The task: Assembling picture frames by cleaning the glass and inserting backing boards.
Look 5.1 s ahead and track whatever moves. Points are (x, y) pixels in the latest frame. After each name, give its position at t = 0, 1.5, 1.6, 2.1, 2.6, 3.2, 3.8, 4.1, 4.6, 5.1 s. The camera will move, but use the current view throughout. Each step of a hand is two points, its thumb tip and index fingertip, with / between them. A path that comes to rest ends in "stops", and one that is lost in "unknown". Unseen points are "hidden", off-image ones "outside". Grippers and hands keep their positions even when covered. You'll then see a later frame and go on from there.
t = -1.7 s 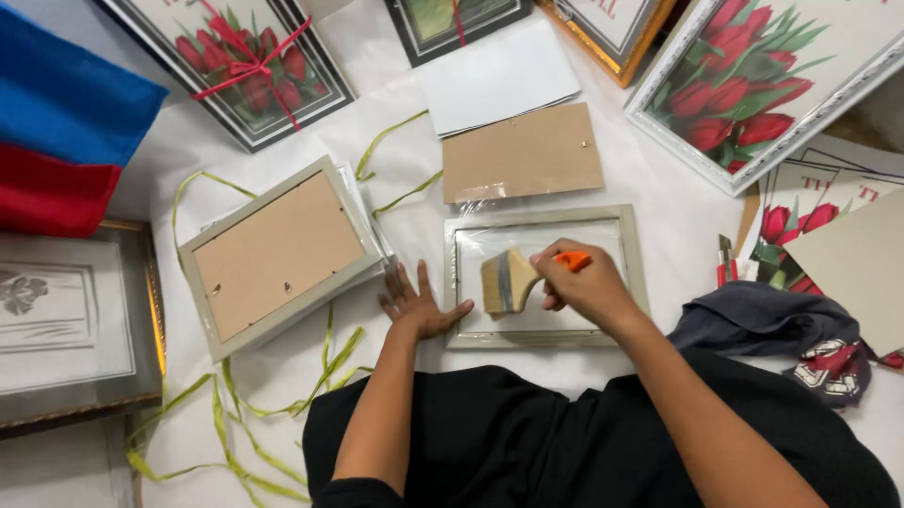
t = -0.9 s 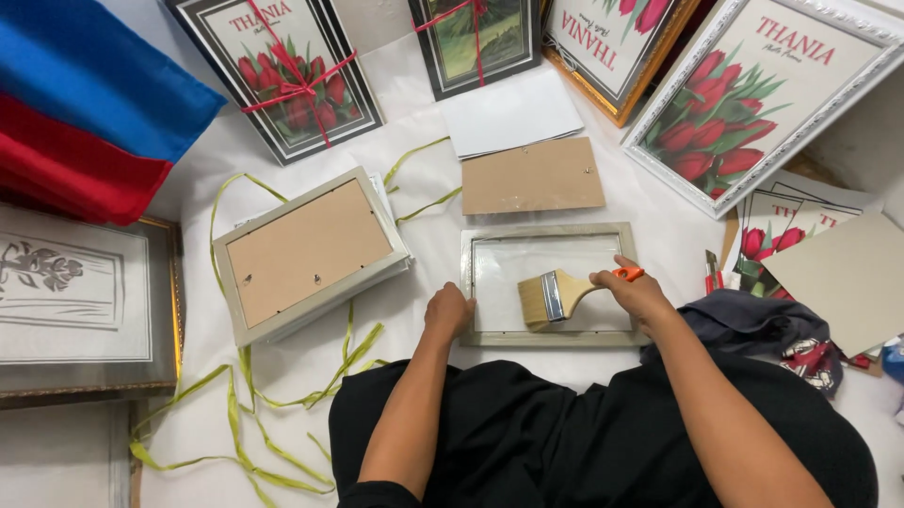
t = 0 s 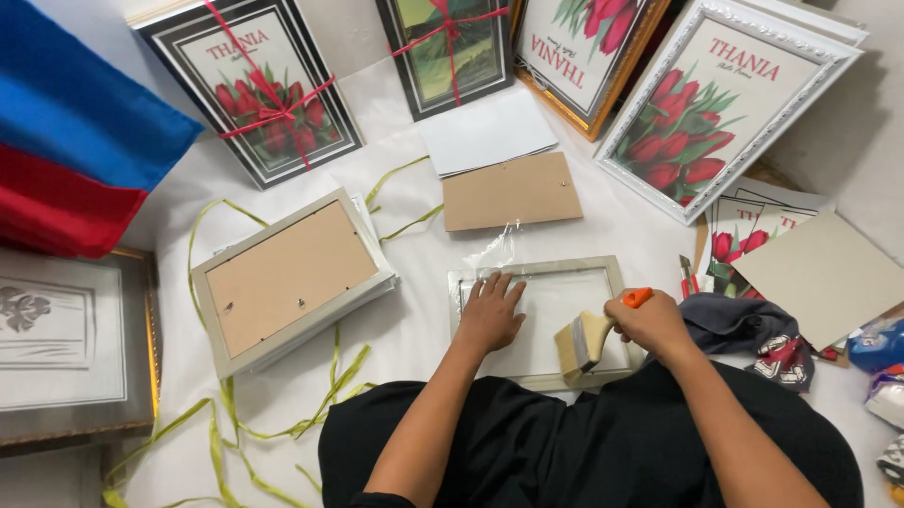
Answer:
wide paintbrush with orange handle tip: (595, 333) (631, 320) (615, 316) (609, 329) (520, 326) (515, 325) (550, 300) (552, 301) (516, 307) (659, 232)
left hand: (520, 317)/(520, 284) (484, 335)/(416, 294) (483, 337)/(416, 295) (475, 319)/(414, 297) (472, 316)/(414, 296) (469, 310)/(414, 296) (475, 317)/(415, 298) (479, 327)/(415, 297) (481, 334)/(416, 297) (483, 333)/(417, 295)
right hand: (608, 312)/(611, 320) (637, 302)/(645, 312) (630, 299)/(632, 302) (612, 312)/(625, 320) (537, 328)/(532, 318) (537, 330)/(528, 316) (569, 300)/(562, 298) (565, 298)/(564, 297) (533, 313)/(529, 302) (670, 238)/(673, 228)

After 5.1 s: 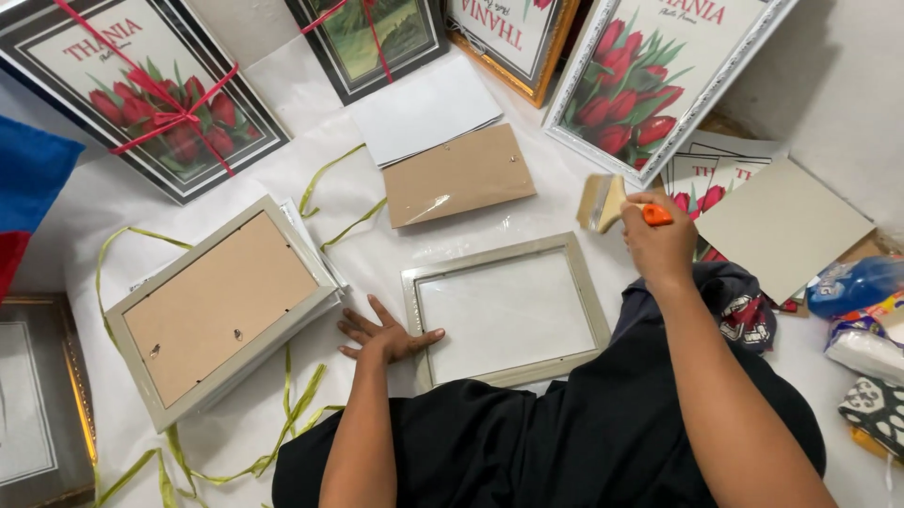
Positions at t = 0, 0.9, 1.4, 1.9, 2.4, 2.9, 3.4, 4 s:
wide paintbrush with orange handle tip: (614, 206) (598, 244) stops
dark gray cloth: (718, 299) (718, 299) (674, 317) (713, 253) (556, 429) (553, 432) (511, 374) (521, 376)
left hand: (443, 330)/(370, 297) (434, 326)/(388, 312) (419, 319)/(407, 320) (430, 318)/(402, 319) (521, 383)/(452, 305) (531, 377)/(522, 355) (481, 337)/(477, 328) (509, 359)/(490, 326)
right hand: (626, 210)/(629, 199) (633, 249)/(642, 255) (670, 292)/(692, 281) (740, 221)/(738, 220) (563, 353)/(529, 334) (555, 360)/(522, 349) (540, 315)/(536, 304) (545, 298)/(523, 307)

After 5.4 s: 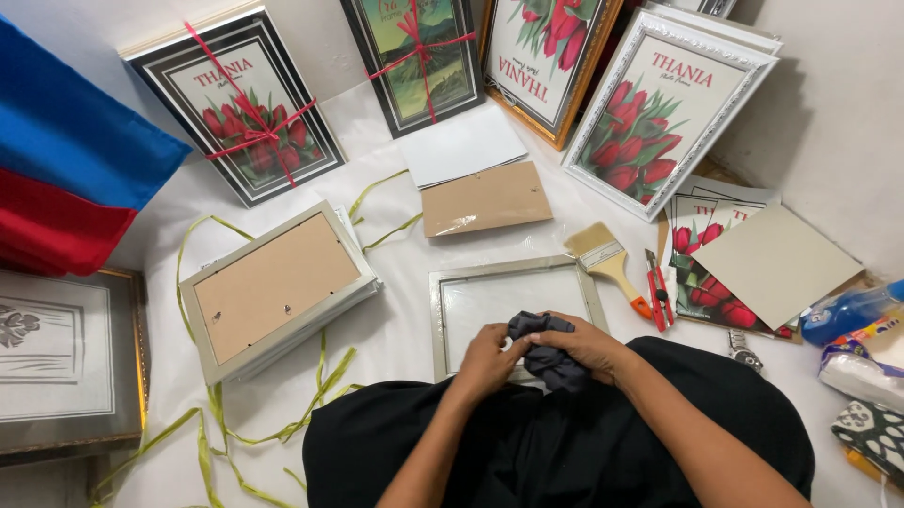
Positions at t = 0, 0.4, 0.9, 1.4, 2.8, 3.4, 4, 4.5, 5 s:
dark gray cloth: (547, 350) (579, 311) (469, 353) (536, 311) (464, 360) (513, 343) (568, 295) (457, 314) (567, 293)
left hand: (531, 339)/(523, 338) (442, 339)/(423, 340) (440, 355)/(430, 354) (436, 355)/(435, 355) (435, 346)/(434, 353) (440, 354)/(434, 354) (449, 351)/(433, 351) stops
right hand: (532, 341)/(526, 327) (577, 331)/(586, 307) (475, 372)/(472, 346) (531, 325)/(542, 311) (464, 385)/(462, 353) (510, 355)/(516, 342) (565, 300)/(567, 300) (457, 325)/(457, 314) (558, 304)/(566, 300)

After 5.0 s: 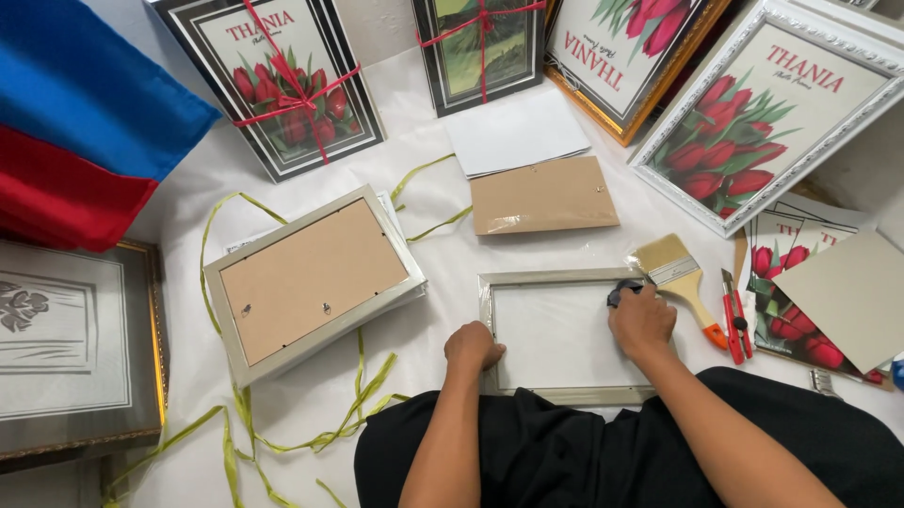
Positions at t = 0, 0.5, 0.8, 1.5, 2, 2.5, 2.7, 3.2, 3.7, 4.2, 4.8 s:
wide paintbrush with orange handle tip: (679, 279) (679, 279) (679, 279) (679, 279) (679, 279) (679, 279) (679, 279) (679, 279) (671, 274) (663, 272) (669, 254)
gray picture frame with clear glass: (571, 336) (571, 336) (571, 336) (571, 336) (571, 336) (571, 336) (571, 336) (573, 327) (576, 328) (571, 325) (571, 309)
dark gray cloth: (623, 294) (528, 349) (630, 334) (572, 322) (519, 303) (612, 317) (687, 342) (775, 359) stops
left hand: (502, 349)/(481, 345) (502, 349)/(482, 345) (501, 347)/(481, 344) (502, 348)/(480, 344) (502, 346)/(479, 341) (505, 345)/(478, 338) (505, 344)/(478, 338) (502, 341)/(472, 338) (505, 342)/(471, 344) (498, 337)/(468, 333) (495, 329)/(473, 324)
right hand: (617, 306)/(625, 302) (537, 370)/(530, 348) (640, 345)/(639, 346) (578, 346)/(574, 324) (526, 320)/(522, 303) (617, 334)/(618, 322) (686, 348)/(697, 338) (649, 324)/(664, 319) (687, 300)/(696, 293) (659, 309)/(663, 305) (658, 292)/(661, 293)

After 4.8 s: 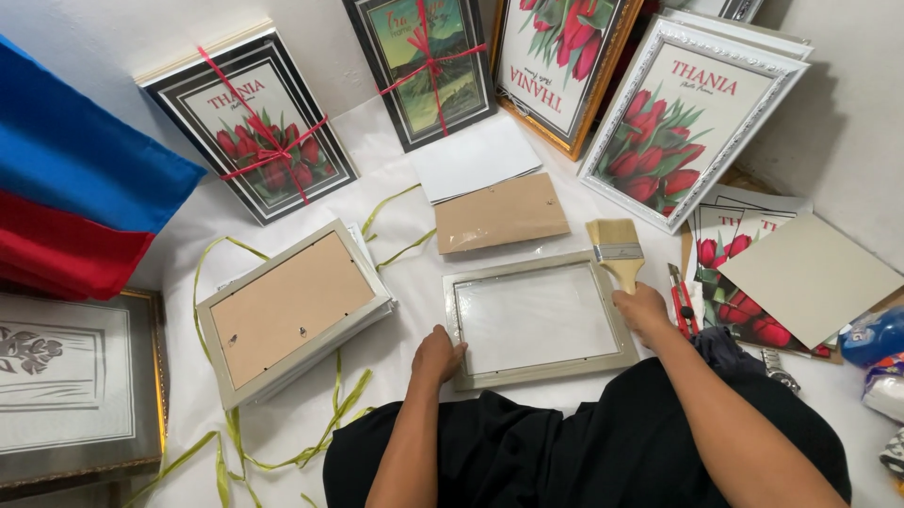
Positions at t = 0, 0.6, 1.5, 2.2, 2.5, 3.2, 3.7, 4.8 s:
wide paintbrush with orange handle tip: (620, 260) (550, 268) (591, 296) (602, 294) (508, 307) (523, 311) (572, 285) (521, 318)
left hand: (464, 345)/(445, 343) (471, 339)/(421, 325) (477, 346)/(420, 326) (469, 337)/(418, 327) (470, 337)/(419, 328) (485, 362)/(421, 327) (485, 367)/(419, 326) (476, 345)/(419, 327)
right hand: (617, 297)/(622, 298) (581, 296)/(564, 271) (602, 283)/(603, 289) (612, 281)/(610, 278) (520, 310)/(517, 298) (538, 305)/(536, 300) (584, 278)/(583, 273) (536, 315)/(530, 305)

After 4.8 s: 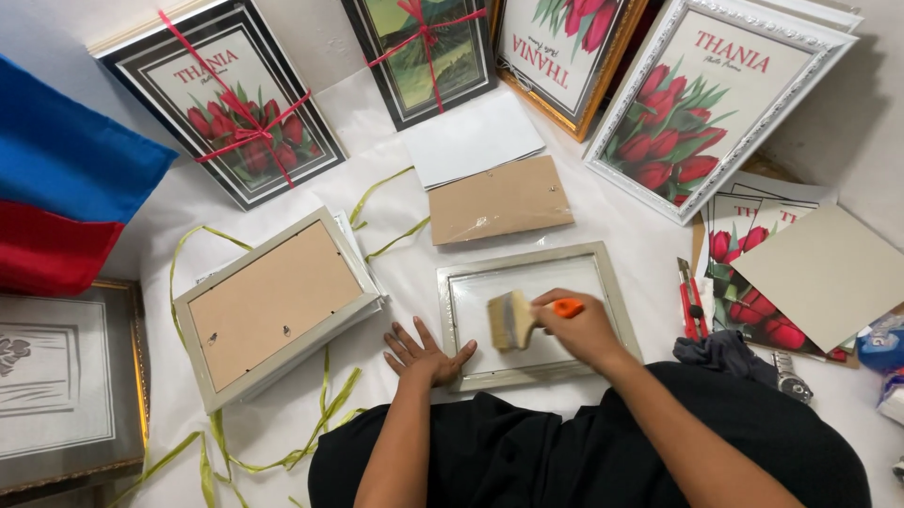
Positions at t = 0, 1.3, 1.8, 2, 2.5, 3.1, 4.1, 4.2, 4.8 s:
wide paintbrush with orange handle tip: (524, 317) (639, 242) (648, 207) (662, 211) (651, 244) stops
left hand: (475, 341)/(417, 321) (474, 340)/(416, 321) (473, 339)/(415, 319) (469, 343)/(414, 323) (467, 344)/(412, 323) (470, 344)/(413, 321) (469, 312)/(419, 291) stops
right hand: (540, 316)/(533, 304) (641, 253)/(635, 245) (655, 238)/(644, 223) (656, 257)/(644, 237) (703, 277)/(709, 261) (711, 290)/(729, 294) (708, 290)/(727, 300) (713, 287)/(721, 299) (705, 283)/(712, 294)

